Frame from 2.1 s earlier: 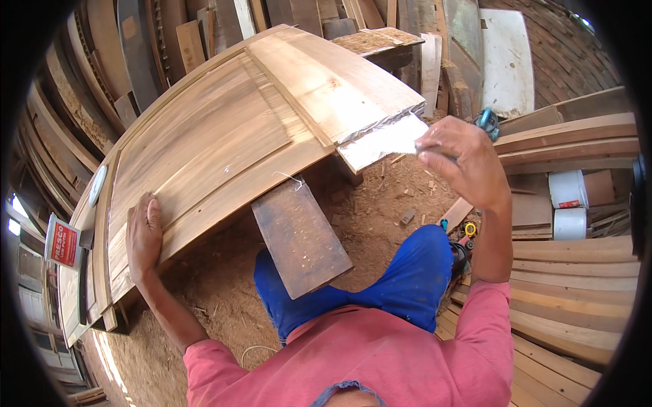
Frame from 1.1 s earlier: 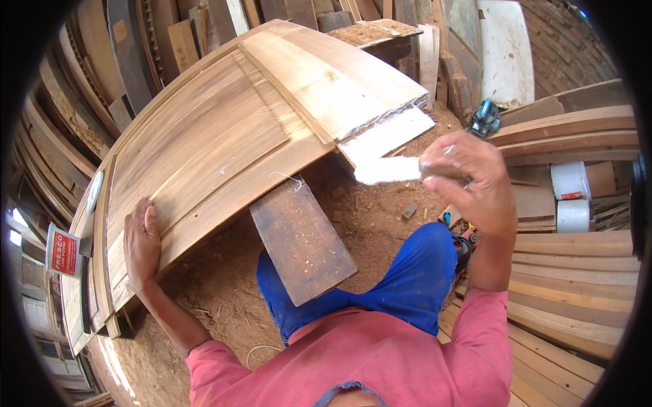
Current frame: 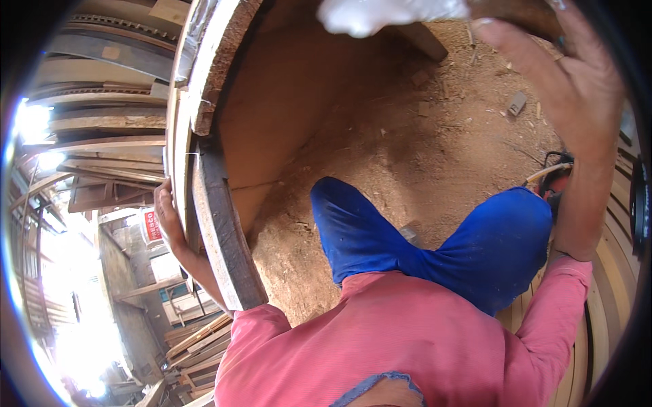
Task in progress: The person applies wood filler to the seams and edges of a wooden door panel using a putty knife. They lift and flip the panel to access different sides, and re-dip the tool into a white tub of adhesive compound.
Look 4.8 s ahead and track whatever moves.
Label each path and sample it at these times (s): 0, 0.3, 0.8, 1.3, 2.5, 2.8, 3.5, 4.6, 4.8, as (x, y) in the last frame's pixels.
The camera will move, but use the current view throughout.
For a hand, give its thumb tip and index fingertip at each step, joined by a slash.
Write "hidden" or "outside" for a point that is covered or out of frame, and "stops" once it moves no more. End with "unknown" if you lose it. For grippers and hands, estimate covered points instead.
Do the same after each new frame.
glue-coated putty knife: (443, 8) outside (314, 16) (321, 39) outside outside outside outside (323, 44)
left hand: (164, 205)/(174, 189) (155, 197)/(173, 187) (158, 195)/(176, 188) (161, 209)/(178, 201) (156, 196)/(172, 194) (156, 199)/(172, 194) (160, 200)/(171, 189) (159, 193)/(168, 182) (159, 192)/(170, 182)
right hand: outside outside outside (420, 25)/(432, 2) outside outside outside outside (366, 69)/(370, 45)

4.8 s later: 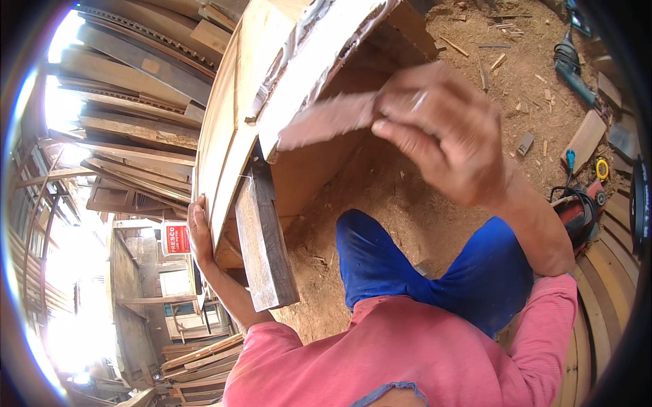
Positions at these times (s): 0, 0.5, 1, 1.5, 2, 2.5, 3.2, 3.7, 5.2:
glue-coated putty knife: (362, 109) (385, 86) (360, 58) outside (416, 17) (457, 21) outside outside hidden
left hand: (195, 207)/(205, 200) (200, 213)/(211, 210) (191, 217)/(202, 212) (197, 211)/(202, 208) (197, 211)/(204, 205) (190, 213)/(198, 215) (193, 207)/(201, 207) (196, 206)/(203, 204) (205, 195)/(208, 190)
right hand: (390, 128)/(393, 114) (403, 97)/(403, 84) (424, 66)/(417, 54) outside (445, 23)/(436, 30) (487, 28)/(473, 28) outside outside unknown

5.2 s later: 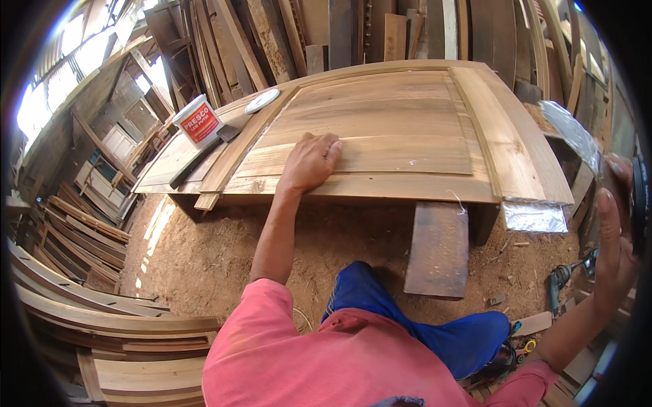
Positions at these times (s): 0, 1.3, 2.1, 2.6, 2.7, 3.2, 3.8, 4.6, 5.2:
glue-coated putty knife: (591, 158) (240, 62) (264, 30) (283, 8) (285, 3) (316, 56) (311, 48) (361, 41) (555, 238)
white glue tub with red label: (199, 122) (201, 126) (202, 124) (214, 112) (239, 105) (311, 100) stops
left hand: (340, 145)/(336, 141) (191, 122)/(184, 118) (181, 117)/(179, 115) (186, 96)/(188, 89) (204, 87)/(209, 78) (272, 91)/(278, 75) (193, 140)/(197, 114) (179, 257)/(185, 223) (263, 173)/(257, 161)
right hand: (605, 182)/(616, 160) (243, 60)/(243, 54) unknown

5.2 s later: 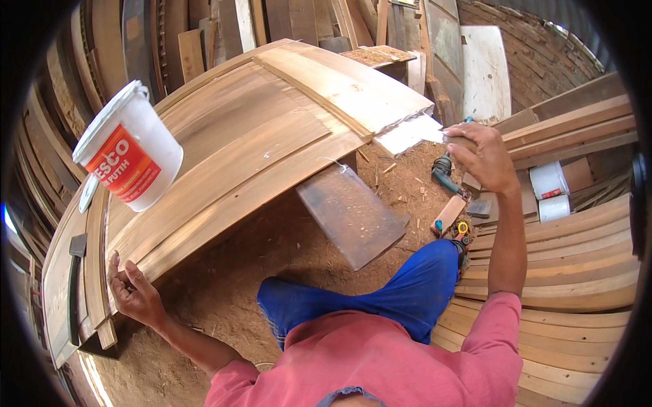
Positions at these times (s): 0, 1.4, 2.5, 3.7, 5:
glue-coated putty knife: (438, 136) (429, 147) (375, 171) (422, 153) hidden
left hand: (128, 263)/(114, 254) (122, 277)/(118, 269) (117, 273)/(111, 268) (102, 268)/(101, 262) (110, 264)/(103, 256)
right hand: (452, 147)/(449, 135) (443, 161)/(442, 142) (383, 188)/(378, 174) (423, 173)/(424, 160) (438, 147)/(445, 139)

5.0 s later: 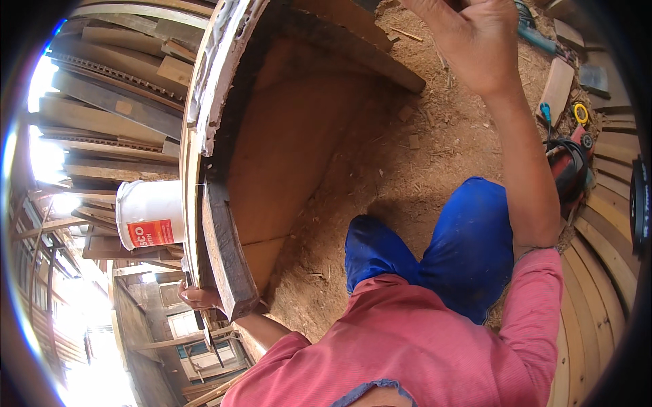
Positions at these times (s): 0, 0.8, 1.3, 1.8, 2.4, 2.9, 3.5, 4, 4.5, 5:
glue-coated putty knife: hidden outside (349, 19) (314, 24) (271, 35) (288, 76) (273, 78) (338, 29) (326, 15) outside
left hand: (186, 283)/(184, 277) (183, 288)/(182, 280) (183, 295)/(182, 287) (183, 298)/(181, 290) (182, 300)/(180, 291) (182, 299)/(181, 290) (184, 300)/(183, 291) (187, 296)/(187, 286) (186, 292)/(187, 282) (184, 290)/(184, 280)
right hand: outside (369, 14)/outside (414, 14)/outside unknown

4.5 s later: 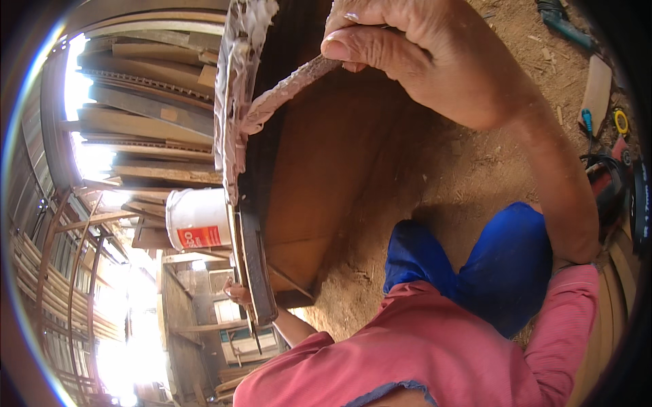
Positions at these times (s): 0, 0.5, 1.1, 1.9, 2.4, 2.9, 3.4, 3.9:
glue-coated putty knife: (311, 71) (350, 25) (304, 57) (289, 83) (336, 173) (328, 156) (329, 141) (322, 157)
right hand: (337, 48)/(358, 53) (372, 10)/(393, 36) outside/(407, 10) (324, 55)/(359, 59) (354, 167)/(353, 154) (342, 172)/(334, 145) (340, 160)/(338, 145) (335, 170)/(333, 160)

